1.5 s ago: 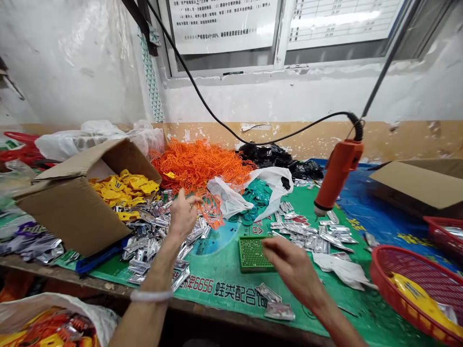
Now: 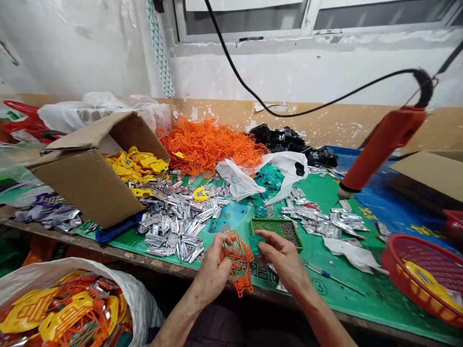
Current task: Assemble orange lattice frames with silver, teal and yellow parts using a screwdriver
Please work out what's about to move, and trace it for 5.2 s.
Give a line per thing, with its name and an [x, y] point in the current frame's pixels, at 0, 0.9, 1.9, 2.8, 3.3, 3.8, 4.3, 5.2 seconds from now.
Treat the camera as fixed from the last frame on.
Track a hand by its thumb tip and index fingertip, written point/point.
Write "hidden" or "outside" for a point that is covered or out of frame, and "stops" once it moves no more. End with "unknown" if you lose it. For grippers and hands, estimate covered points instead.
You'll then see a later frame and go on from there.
orange lattice frame: [238, 260] [252, 281] [254, 280] [250, 260] [239, 260] [242, 260] stops
teal plastic part: hidden hidden hidden [262, 264] [259, 266] [253, 259] [256, 262] [255, 264]
left hand: [233, 260]/[234, 246] [257, 266]/[256, 252] [261, 264]/[255, 245] [244, 245]/[253, 253] [245, 249]/[243, 244] [246, 251]/[247, 245] [250, 252]/[250, 250] [255, 258]/[253, 247]
right hand: [259, 241]/[254, 233] [259, 255]/[251, 255] [263, 280]/[260, 249] [254, 274]/[255, 252] [253, 271]/[258, 253] [248, 264]/[252, 242] [250, 268]/[257, 246] [252, 267]/[256, 253]

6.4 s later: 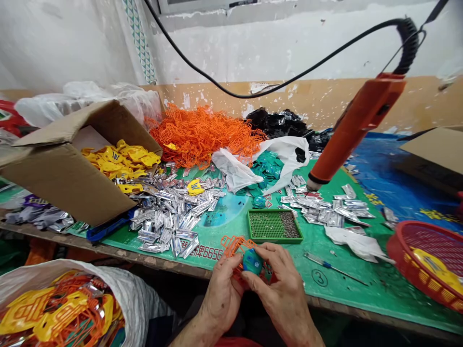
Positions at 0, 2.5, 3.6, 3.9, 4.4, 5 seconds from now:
orange lattice frame: [242, 258] [244, 249] [240, 244] [240, 244] [240, 241] [243, 244]
teal plastic part: [252, 262] [245, 246] [244, 242] [244, 242] [244, 239] [246, 243]
orange electric screwdriver: [354, 130] [365, 141] [307, 171] [306, 173] [307, 173] [315, 167]
left hand: [244, 252]/[249, 247] [247, 251]/[251, 242] [248, 243]/[247, 232] [248, 244]/[249, 232] [249, 241]/[249, 231] [250, 245]/[251, 235]
right hand: [248, 268]/[252, 250] [341, 135]/[339, 132] [277, 177]/[282, 177] [276, 178]/[283, 178] [275, 179]/[281, 182] [281, 173]/[285, 176]

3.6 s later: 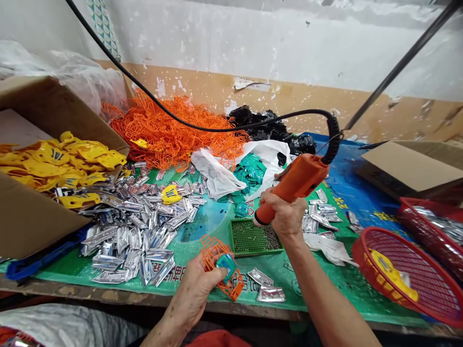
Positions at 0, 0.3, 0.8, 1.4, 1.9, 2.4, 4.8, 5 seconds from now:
orange lattice frame: [222, 268] [222, 267] [222, 265] [226, 269] [230, 272] [228, 267] [233, 288] [240, 288]
teal plastic part: [226, 265] [227, 264] [226, 262] [229, 267] [234, 270] [233, 270] [235, 284] [243, 284]
orange electric screwdriver: [293, 187] [291, 188] [292, 188] [299, 182] [332, 159] [365, 153] stops
left hand: [231, 267]/[230, 251] [231, 268]/[232, 251] [232, 265]/[232, 251] [234, 271]/[234, 255] [239, 273]/[239, 255] [240, 277]/[240, 256] [244, 286]/[244, 271] [245, 287]/[246, 274]
right hand: [262, 192]/[267, 191] [262, 193]/[268, 192] [261, 194]/[266, 196] [267, 189]/[271, 191] [290, 179]/[305, 168] [234, 281]/[237, 261] unknown

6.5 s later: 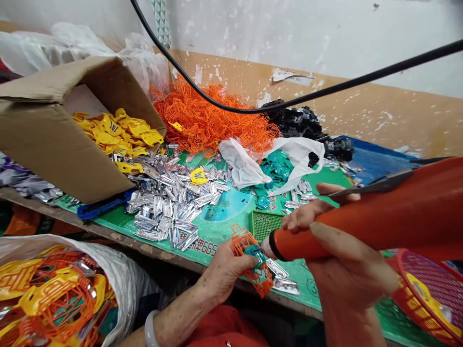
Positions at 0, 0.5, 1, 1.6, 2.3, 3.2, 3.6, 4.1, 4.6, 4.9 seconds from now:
orange lattice frame: [252, 260] [250, 259] [250, 264] [253, 265] [252, 260] [247, 256] [246, 254] [245, 250] stops
teal plastic part: [255, 255] [253, 256] [252, 259] [257, 261] [254, 255] [249, 252] [248, 250] [246, 246] stops
orange electric screwdriver: [373, 214] [364, 214] [376, 229] [430, 241] [354, 199] [329, 192] [327, 192] [355, 188] [387, 216] [382, 216]
left hand: [261, 262]/[261, 246] [260, 262]/[259, 248] [258, 267]/[257, 254] [269, 269]/[265, 254] [261, 259]/[257, 253] [255, 256]/[251, 246] [254, 253]/[250, 243] [252, 250]/[248, 239] stops
right hand: [310, 222]/[325, 192] [299, 223]/[315, 194] [289, 234]/[299, 213] [325, 236]/[343, 206] [306, 198]/[314, 200] [291, 193]/[294, 194] [288, 193]/[295, 192] [305, 191]/[315, 185] [319, 223]/[335, 191] [310, 224]/[328, 191]

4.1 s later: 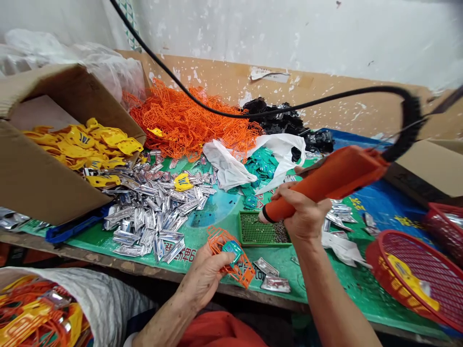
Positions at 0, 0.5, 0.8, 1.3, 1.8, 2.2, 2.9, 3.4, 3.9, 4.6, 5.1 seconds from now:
orange electric screwdriver: [324, 182] [340, 213] [335, 213] [336, 216] [347, 222] [349, 183] [318, 186] [314, 185] [340, 181] [321, 225] [321, 223]
left hand: [238, 254]/[235, 243] [236, 254]/[235, 241] [236, 254]/[234, 240] [237, 254]/[233, 243] [236, 254]/[233, 243] [236, 247]/[233, 237] stops
right hand: [283, 189]/[292, 182] [290, 223]/[304, 188] [283, 224]/[298, 189] [276, 227]/[289, 195] [277, 229]/[287, 195] [296, 188]/[309, 182] [279, 189]/[287, 189] [278, 189]/[284, 189] [295, 188]/[307, 179] [285, 230]/[297, 207] [274, 231]/[286, 200]

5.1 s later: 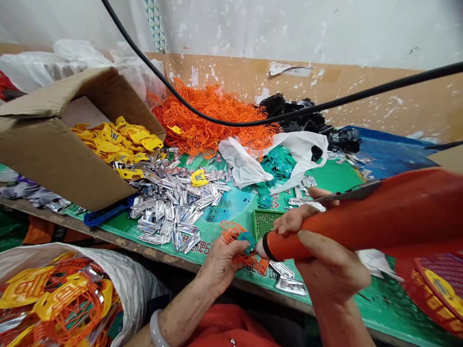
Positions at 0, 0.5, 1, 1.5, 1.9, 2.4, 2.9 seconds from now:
orange lattice frame: [244, 247] [245, 252] [251, 253] [248, 248] [244, 255] [245, 277] [247, 277]
teal plastic part: [246, 242] [247, 247] [252, 245] [250, 242] [247, 250] [249, 270] [252, 269]
orange electric screwdriver: [369, 220] [374, 230] hidden [435, 203] outside stops
silver plastic part: [290, 285] [290, 285] [290, 285] [290, 285] [290, 285] [290, 285] [287, 275]
left hand: [250, 243]/[246, 234] [255, 245]/[251, 237] [254, 240]/[252, 235] [251, 243]/[248, 230] [248, 248]/[245, 233] [248, 269]/[244, 251] [230, 255]/[243, 258]
right hand: [298, 229]/[313, 199] [286, 233]/[297, 206] [311, 233]/[326, 195] [347, 197]/[356, 198] [341, 258]/[358, 242] [301, 288]/[297, 277] [299, 288]/[296, 293]

